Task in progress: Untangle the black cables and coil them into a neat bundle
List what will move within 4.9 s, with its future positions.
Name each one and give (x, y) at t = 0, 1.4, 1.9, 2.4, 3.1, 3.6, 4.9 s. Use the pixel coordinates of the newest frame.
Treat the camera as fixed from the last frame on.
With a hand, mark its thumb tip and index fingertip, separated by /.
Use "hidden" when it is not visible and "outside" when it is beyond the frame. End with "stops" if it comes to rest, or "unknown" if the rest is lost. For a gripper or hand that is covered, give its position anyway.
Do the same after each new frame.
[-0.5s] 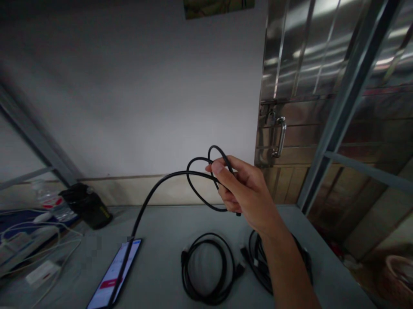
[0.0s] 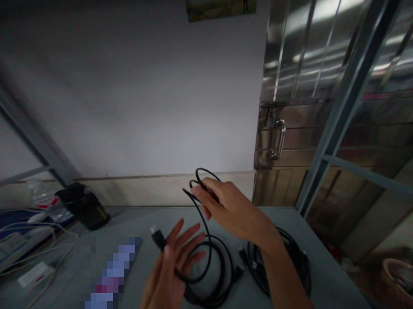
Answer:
black HDMI cable: (201, 219) (171, 232) (164, 262) (185, 267) (196, 270) (200, 273) hidden
black HDMI cable: (283, 257) (283, 257) (283, 257) (283, 257) (283, 257) (283, 257) (278, 250)
left hand: (169, 233)/(182, 219) (167, 250)/(170, 233) (156, 273)/(154, 259) (158, 274)/(176, 268) (177, 270)/(171, 245) (184, 286)/(195, 269) (201, 304)/(195, 291)
right hand: (191, 188)/(204, 208) (144, 247)/(160, 255) (158, 291)/(151, 270) (192, 292)/(191, 288) outside/(200, 297) outside/(202, 294) (270, 277)/(274, 264)

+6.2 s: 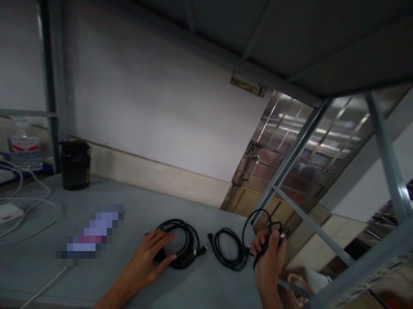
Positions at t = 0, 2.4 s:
black HDMI cable: (261, 233) (204, 247)
left hand: (173, 257)/(174, 238) (104, 226)/(125, 222)
right hand: (273, 229)/(265, 241) (303, 244)/(292, 243)

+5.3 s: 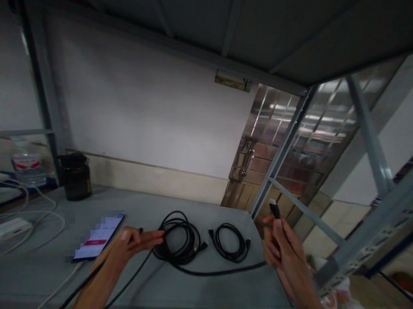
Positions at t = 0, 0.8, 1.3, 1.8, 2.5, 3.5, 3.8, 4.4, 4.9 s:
black HDMI cable: (182, 262) (187, 283) (198, 282) (182, 264) (190, 200) (194, 206) (196, 206) (204, 201) (200, 199)
right hand: (273, 221)/(262, 224) (301, 235)/(286, 238) (268, 264)/(253, 277) outside/(192, 242) (207, 199)/(206, 210) (195, 210)/(196, 214) (197, 207)/(199, 214) (219, 199)/(212, 208) (213, 201)/(206, 210)

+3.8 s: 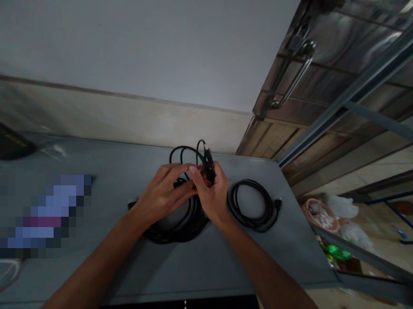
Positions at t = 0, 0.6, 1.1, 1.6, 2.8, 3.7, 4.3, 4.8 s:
black HDMI cable: (192, 163) (206, 154) (198, 150) (202, 149) (176, 183) (173, 206) (166, 190) hidden
coiled black cable bundle: (176, 217) (176, 217) (176, 217) (176, 217) (176, 217) (176, 217) (163, 197) (166, 197)
left hand: (194, 190)/(200, 182) (194, 181)/(186, 154) (190, 176)/(186, 153) (187, 174)/(171, 141) (157, 158)/(166, 165) (179, 197)/(186, 180) (162, 173)/(167, 167) (168, 168)/(167, 160)
right hand: (193, 167)/(200, 177) (238, 152)/(222, 166) (226, 154)/(213, 168) (223, 154)/(210, 166) (191, 166)/(189, 171) (181, 187)/(187, 180) (190, 174)/(194, 171) (180, 184)/(186, 171)

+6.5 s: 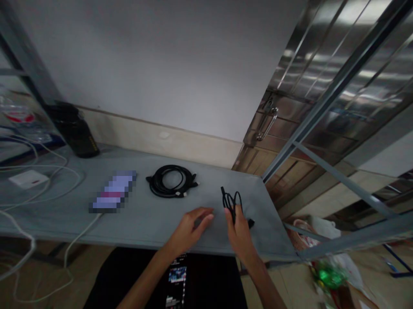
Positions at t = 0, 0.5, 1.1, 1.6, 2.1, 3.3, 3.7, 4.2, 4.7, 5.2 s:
black HDMI cable: (233, 207) (223, 215) (228, 208) (229, 217) (200, 226) (174, 177) hidden hidden hidden hidden
coiled black cable bundle: (172, 181) (172, 181) (172, 181) (172, 181) (172, 181) (172, 181) (176, 179) (182, 180) (191, 182) (208, 184)
left hand: (212, 215)/(216, 213) (184, 213)/(187, 204) (101, 197)/(107, 188) (136, 209)/(140, 199) (189, 213)/(194, 210) (164, 172)/(162, 172) (163, 172)/(158, 168) (166, 170)/(167, 170) (173, 175)/(175, 174) (171, 174)/(173, 175)
right hand: (226, 210)/(224, 210) (253, 215)/(241, 215) (341, 227)/(325, 222) (328, 224)/(310, 220) (211, 238)/(201, 233) (186, 186)/(178, 181) (172, 198)/(174, 187) (170, 198)/(175, 188) (175, 198)/(181, 189) (213, 191)/(216, 184)

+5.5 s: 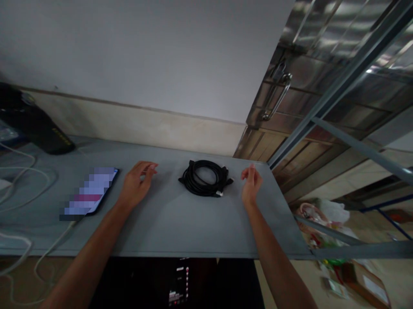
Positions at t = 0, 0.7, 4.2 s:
right hand: (254, 165)/(243, 177) (246, 163)/(239, 177) unknown

